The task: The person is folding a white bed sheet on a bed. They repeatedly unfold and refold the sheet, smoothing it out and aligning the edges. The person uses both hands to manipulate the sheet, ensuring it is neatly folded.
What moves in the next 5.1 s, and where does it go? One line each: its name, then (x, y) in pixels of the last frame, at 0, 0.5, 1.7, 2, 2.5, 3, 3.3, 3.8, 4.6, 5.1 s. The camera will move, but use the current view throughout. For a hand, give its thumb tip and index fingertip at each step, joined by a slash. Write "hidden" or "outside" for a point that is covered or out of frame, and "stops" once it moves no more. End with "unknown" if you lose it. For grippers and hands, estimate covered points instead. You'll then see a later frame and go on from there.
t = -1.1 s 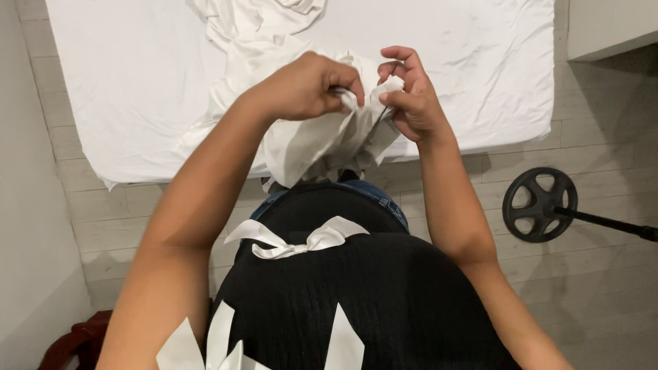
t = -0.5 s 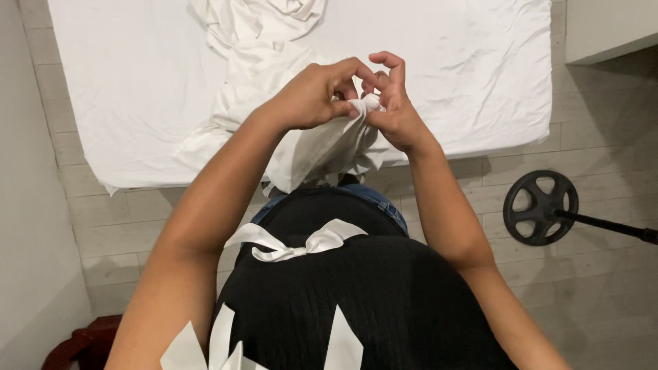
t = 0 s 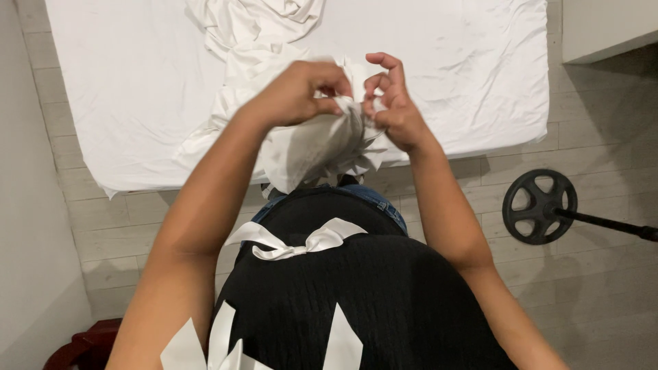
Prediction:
white bed sheet: (314, 134) (327, 122) (296, 96) (285, 104) (299, 111) (291, 109) (288, 110) (286, 94) (290, 90) (309, 96)
left hand: (342, 114)/(345, 98) (317, 107)/(313, 91) (327, 111)/(309, 87) (321, 92)/(323, 74) (313, 152)/(321, 138) (322, 132)/(316, 129) (308, 156)/(299, 149) (223, 117)/(223, 91) (345, 98)/(334, 84) (299, 100)/(302, 83)
right hand: (377, 122)/(371, 59) (469, 86)/(461, 56) (342, 52)/(348, 47) (339, 54)/(345, 46) (345, 47)/(345, 36) (348, 49)/(361, 28) (361, 44)/(354, 33) (389, 32)/(389, 10) (393, 13)/outside (413, 7)/outside

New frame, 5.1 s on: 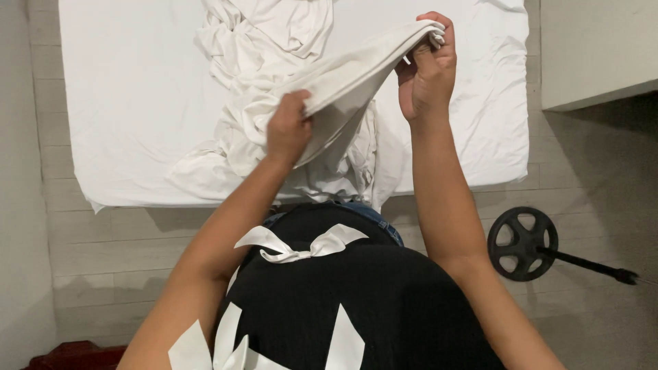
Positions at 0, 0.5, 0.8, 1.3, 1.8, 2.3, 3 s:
white bed sheet: (314, 108) (308, 108) (315, 110) (311, 129) (309, 159) (324, 140) (327, 126)
left hand: (303, 114)/(307, 97) (323, 149)/(318, 133) (313, 135)/(308, 129) (237, 128)/(230, 123) (339, 130)/(338, 118) (280, 131)/(278, 126) (160, 70)/(162, 57)
right hand: (411, 34)/(423, 19) (409, 25)/(418, 12) (421, 31)/(427, 18) (429, 104)/(434, 97) (343, 136)/(345, 105) (440, 76)/(439, 81) (503, 84)/(504, 85)

